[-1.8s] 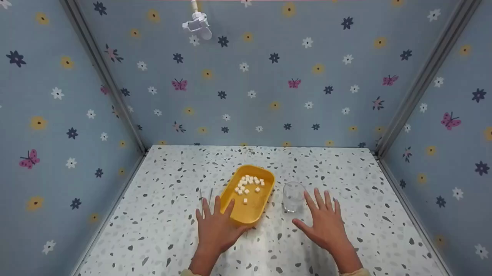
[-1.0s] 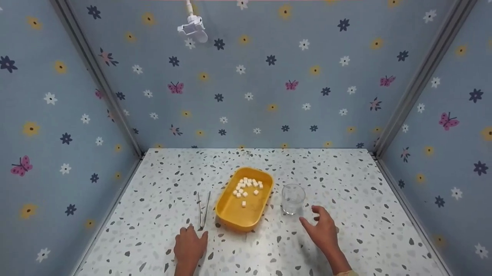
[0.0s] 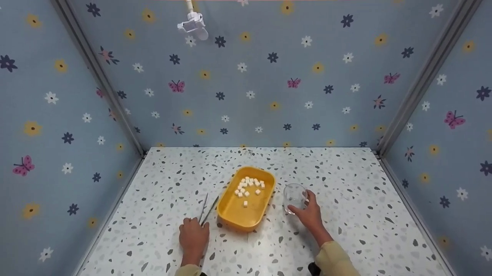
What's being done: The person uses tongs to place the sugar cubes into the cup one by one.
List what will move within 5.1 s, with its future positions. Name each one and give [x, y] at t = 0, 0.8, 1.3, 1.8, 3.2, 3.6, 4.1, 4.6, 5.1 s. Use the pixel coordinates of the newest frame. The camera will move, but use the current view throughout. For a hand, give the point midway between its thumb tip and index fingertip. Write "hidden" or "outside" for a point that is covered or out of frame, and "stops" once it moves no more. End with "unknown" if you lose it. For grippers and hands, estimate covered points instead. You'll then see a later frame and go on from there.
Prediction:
metal tongs: [206, 212] [202, 206] [217, 205] [232, 205] [239, 201] [251, 195] [272, 193] [281, 192] [283, 191]
white sugar cube: [245, 203] [245, 203] [245, 203] [245, 203] [249, 197] [263, 190] [286, 189] [292, 189] [290, 200]
left hand: [197, 219] [191, 213] [205, 207] [220, 208] [227, 205] [239, 199] [261, 197] [267, 194] [268, 194]

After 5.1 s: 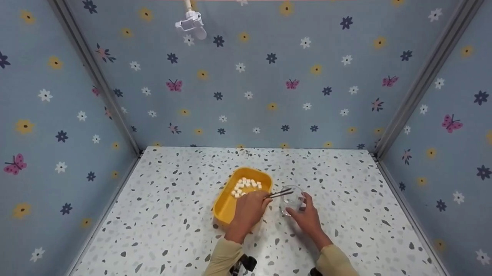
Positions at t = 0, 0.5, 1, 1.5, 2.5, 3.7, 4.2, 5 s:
metal tongs: [279, 194] [272, 194] [245, 196] [247, 195] [243, 199] [269, 190] [279, 193] [246, 189]
white sugar cube: [254, 193] [254, 193] [254, 193] [254, 193] [251, 197] [280, 186] [291, 189] hidden
left hand: [265, 195] [259, 197] [233, 197] [234, 197] [233, 200] [256, 193] [265, 197] [235, 191]

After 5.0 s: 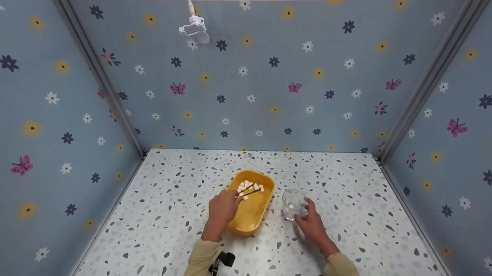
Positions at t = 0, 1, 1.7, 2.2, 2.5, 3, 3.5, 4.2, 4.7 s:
metal tongs: [248, 192] [239, 202] [241, 201] [253, 198] [266, 200] [278, 202] [274, 203] [235, 200] [235, 202]
white sugar cube: [246, 198] [246, 198] [250, 196] [265, 191] [277, 194] [290, 197] hidden hidden hidden
left hand: [236, 194] [227, 205] [230, 202] [242, 200] [253, 203] [264, 205] [260, 206] [224, 202] [225, 206]

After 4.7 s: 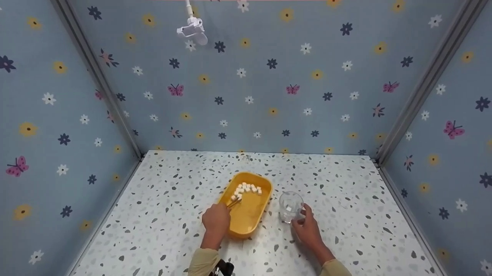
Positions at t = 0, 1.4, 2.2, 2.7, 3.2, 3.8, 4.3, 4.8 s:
metal tongs: [233, 204] [246, 201] [274, 201] [275, 202] [259, 195] [252, 197] stops
white sugar cube: [239, 199] [257, 194] [287, 196] hidden hidden hidden hidden hidden
left hand: [222, 208] [234, 202] [261, 202] [261, 204] [247, 196] [241, 200] stops

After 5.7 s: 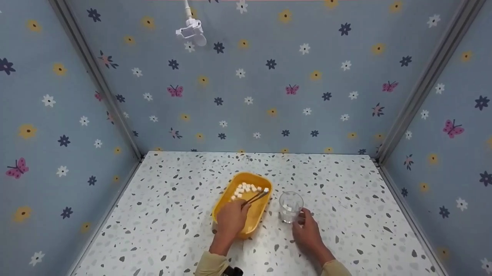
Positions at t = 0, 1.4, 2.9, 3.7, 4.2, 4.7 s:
metal tongs: [255, 198] [270, 201] [234, 200] [235, 202] [245, 201] [260, 200]
white sugar cube: [239, 195] [239, 195] [240, 195] [243, 196] [254, 196] [271, 195]
left hand: [244, 201] [257, 205] [224, 203] [225, 205] [233, 206] [246, 202]

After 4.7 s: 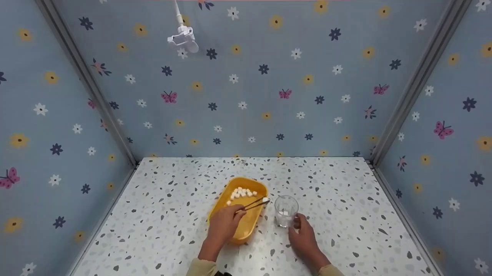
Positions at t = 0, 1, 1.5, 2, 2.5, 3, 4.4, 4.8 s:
metal tongs: [254, 205] [270, 209] [260, 207] [225, 209] [224, 210] [224, 210] [230, 207] [245, 203]
white sugar cube: [228, 202] [228, 202] [228, 202] [228, 202] [228, 202] [229, 203] [238, 202] [255, 197]
left hand: [241, 206] [256, 209] [248, 207] [216, 210] [214, 215] [214, 213] [221, 209] [235, 203]
right hand: [286, 215] [286, 217] [286, 217] [285, 217] [286, 217] [285, 216] [282, 205] [282, 205]

